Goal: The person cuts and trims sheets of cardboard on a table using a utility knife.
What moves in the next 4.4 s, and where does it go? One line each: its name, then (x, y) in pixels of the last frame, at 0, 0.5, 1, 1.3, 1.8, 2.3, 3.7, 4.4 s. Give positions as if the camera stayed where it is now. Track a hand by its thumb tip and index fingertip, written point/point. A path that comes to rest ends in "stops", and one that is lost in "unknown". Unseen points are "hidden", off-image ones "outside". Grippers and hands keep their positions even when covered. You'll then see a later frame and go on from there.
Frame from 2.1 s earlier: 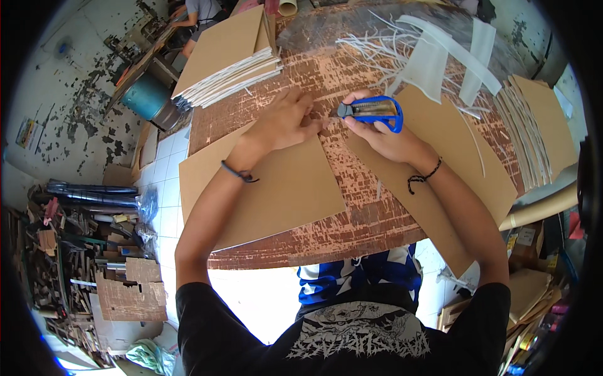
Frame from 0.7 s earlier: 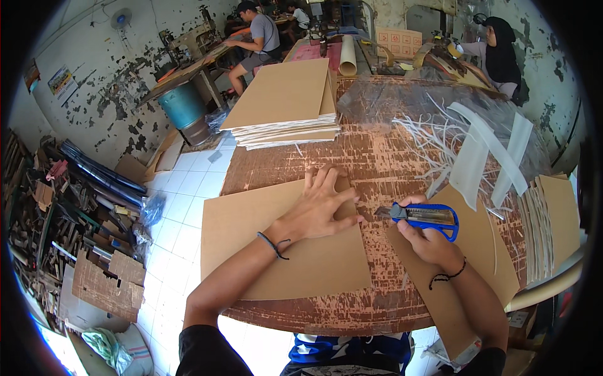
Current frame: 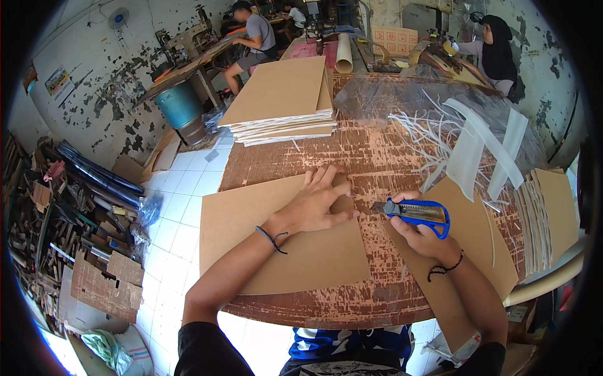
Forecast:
blue utility knife: (416, 212) (417, 208) (419, 192) (416, 193) (416, 199) (406, 190) (402, 187) (393, 219)
left hand: (353, 216)/(345, 197) (354, 215)/(347, 195) (353, 220)/(350, 198) (344, 203)/(337, 180) (341, 196)/(331, 181) (342, 193)/(336, 179) (330, 238)/(325, 175) unknown
right hand: (391, 219)/(393, 201) (391, 215)/(394, 199) (395, 199)/(397, 186) (390, 200)/(394, 185) (390, 206)/(394, 191) (381, 192)/(384, 176) (371, 192)/(372, 189) (361, 212)/(373, 201)

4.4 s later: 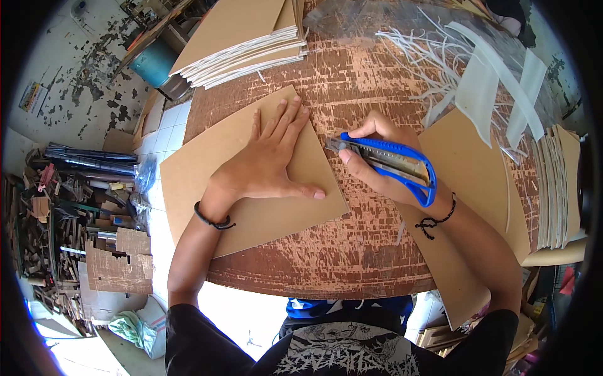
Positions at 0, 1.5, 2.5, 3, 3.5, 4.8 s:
blue utility knife: (387, 163) (385, 177) (398, 222) (388, 248) (400, 255) (394, 204)
right hand: (342, 154)/(359, 139) (340, 168)/(357, 147) (355, 205)/(376, 191) (355, 227)/(371, 215) (356, 234)/(379, 219) (349, 186)/(366, 172)

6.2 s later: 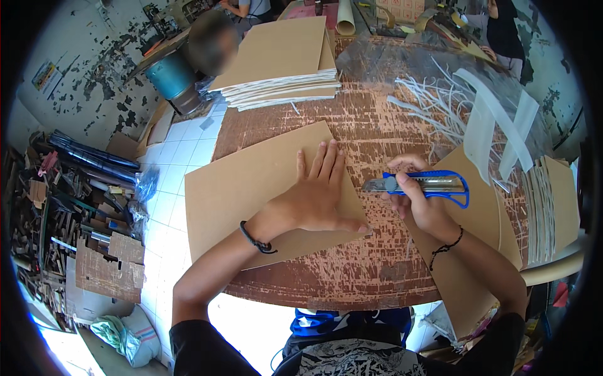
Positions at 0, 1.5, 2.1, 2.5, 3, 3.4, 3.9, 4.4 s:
blue utility knife: (423, 185) (416, 238) (415, 237) (406, 229) (418, 238) (421, 244) (427, 250) (429, 249)
right hand: (396, 172)/(392, 170) (376, 234)/(382, 213) (377, 233)/(381, 212) (370, 222)/(379, 201) (379, 229)/(388, 211) (380, 240)/(390, 222) (385, 247)/(393, 230) (386, 250)/(392, 231)

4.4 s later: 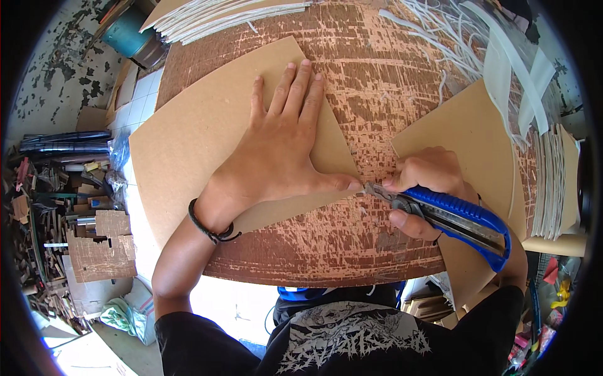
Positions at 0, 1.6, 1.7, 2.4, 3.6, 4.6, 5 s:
blue utility knife: (447, 220) (447, 211) (450, 207) (441, 210) (403, 112) (420, 108) (420, 108)
brown cardboard sheet: hidden hidden (244, 140) (245, 139) (252, 135) (261, 132) (265, 131)
right hand: (388, 216)/(396, 189) (388, 203)/(394, 180) (387, 204)/(393, 181) (383, 204)/(391, 181) (419, 86)/(406, 78) (367, 168)/(369, 160) (362, 173)/(367, 166)

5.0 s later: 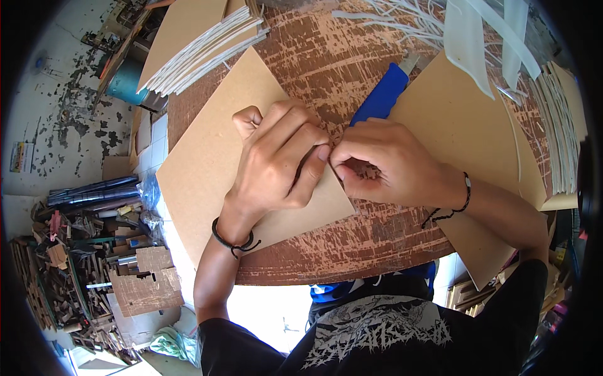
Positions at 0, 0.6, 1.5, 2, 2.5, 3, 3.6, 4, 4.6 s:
brown cardboard sheet: (248, 159) (237, 160) (237, 160) (238, 162) (236, 163) (234, 161) (234, 161) (235, 162) (236, 167)
left hand: (318, 149)/(319, 144) (302, 134)/(298, 129) (300, 130)/(299, 127) (300, 133)/(301, 128) (301, 135)/(299, 130) (297, 130)/(296, 126) (297, 131)/(296, 127) (299, 132)/(295, 127) (301, 131)/(300, 127)
right hand: (340, 175)/(343, 167) (349, 181)/(346, 171) (344, 179)/(349, 171) (359, 183)/(368, 176) (346, 182)/(347, 175) (357, 180)/(368, 173) (363, 183)/(372, 176) (345, 176)/(349, 168) (358, 176)/(361, 169)

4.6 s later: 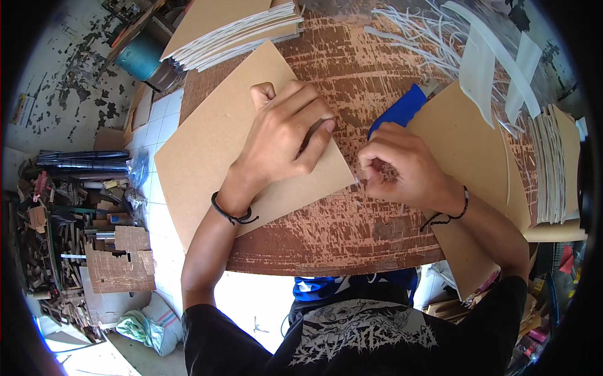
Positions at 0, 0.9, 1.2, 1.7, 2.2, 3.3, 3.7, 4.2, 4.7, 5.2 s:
brown cardboard sheet: (252, 149) (253, 148) (251, 147) (249, 148) (254, 146) (249, 157) (245, 157) (207, 145) (237, 143) (262, 186)
left hand: (321, 126)/(321, 122) (325, 132)/(323, 125) (322, 128)/(320, 122) (323, 126)/(321, 123) (323, 130)/(323, 125) (327, 158)/(317, 123) (317, 166)/(315, 119) (308, 120)/(281, 86) outside/(237, 16) (299, 108)/(298, 78)
right hand: (366, 176)/(372, 169) (351, 163)/(355, 157) (364, 168)/(368, 161) (356, 172)/(361, 167) (358, 176)/(359, 168) (360, 129)/(360, 126) (357, 129)/(348, 125) (356, 130)/(349, 129) (397, 110)/(382, 107) (394, 103)/(379, 103)

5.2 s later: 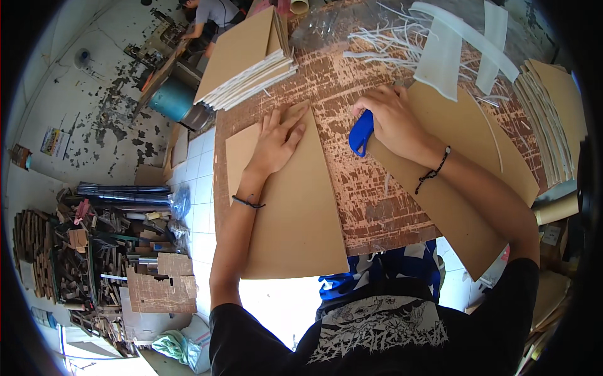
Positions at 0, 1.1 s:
left hand: (305, 131)/(301, 108) (319, 180)/(307, 131)

